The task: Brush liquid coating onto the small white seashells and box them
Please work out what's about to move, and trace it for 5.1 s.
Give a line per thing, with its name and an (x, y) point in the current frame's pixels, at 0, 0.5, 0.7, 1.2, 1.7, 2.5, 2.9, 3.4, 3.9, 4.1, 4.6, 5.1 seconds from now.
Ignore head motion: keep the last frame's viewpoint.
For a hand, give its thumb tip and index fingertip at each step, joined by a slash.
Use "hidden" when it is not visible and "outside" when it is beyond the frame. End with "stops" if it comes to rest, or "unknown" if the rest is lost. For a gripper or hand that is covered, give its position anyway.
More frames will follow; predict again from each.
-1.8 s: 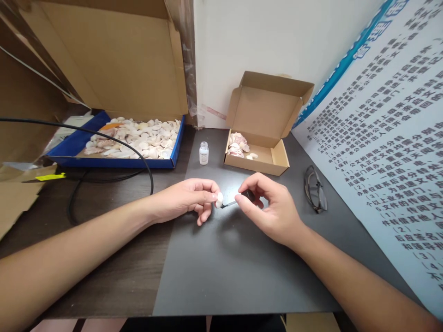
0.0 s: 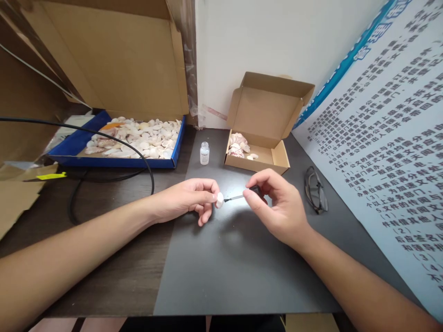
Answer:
right hand: (242, 196)/(247, 195) (239, 197)/(246, 196) (240, 197)/(246, 195) (243, 195)/(247, 194) (244, 193)/(253, 189) (242, 192)/(253, 190) stops

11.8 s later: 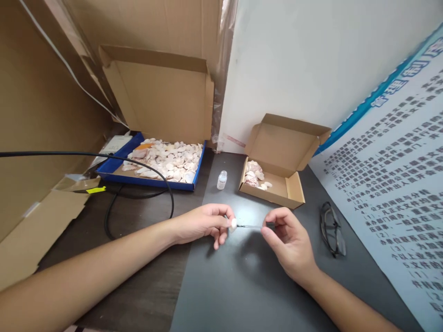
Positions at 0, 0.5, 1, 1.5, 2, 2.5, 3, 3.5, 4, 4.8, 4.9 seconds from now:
small white seashell: (233, 224) (236, 220) (237, 205) (238, 208) stops
black cap applicator brush: (258, 227) (258, 221) (256, 206) (260, 209) (264, 210) (262, 213) (259, 216) (260, 215) (258, 216) (259, 213) (257, 216)
left hand: (237, 227)/(234, 226) (239, 221)/(235, 221) (241, 204)/(237, 204) (241, 208)/(238, 208) stops
right hand: (262, 225)/(268, 224) (262, 217)/(267, 219) (264, 202)/(267, 203) (263, 205)/(268, 207) (263, 211)/(272, 212) (263, 214)/(272, 215) (260, 215)/(269, 216) (259, 216)/(267, 216) stops

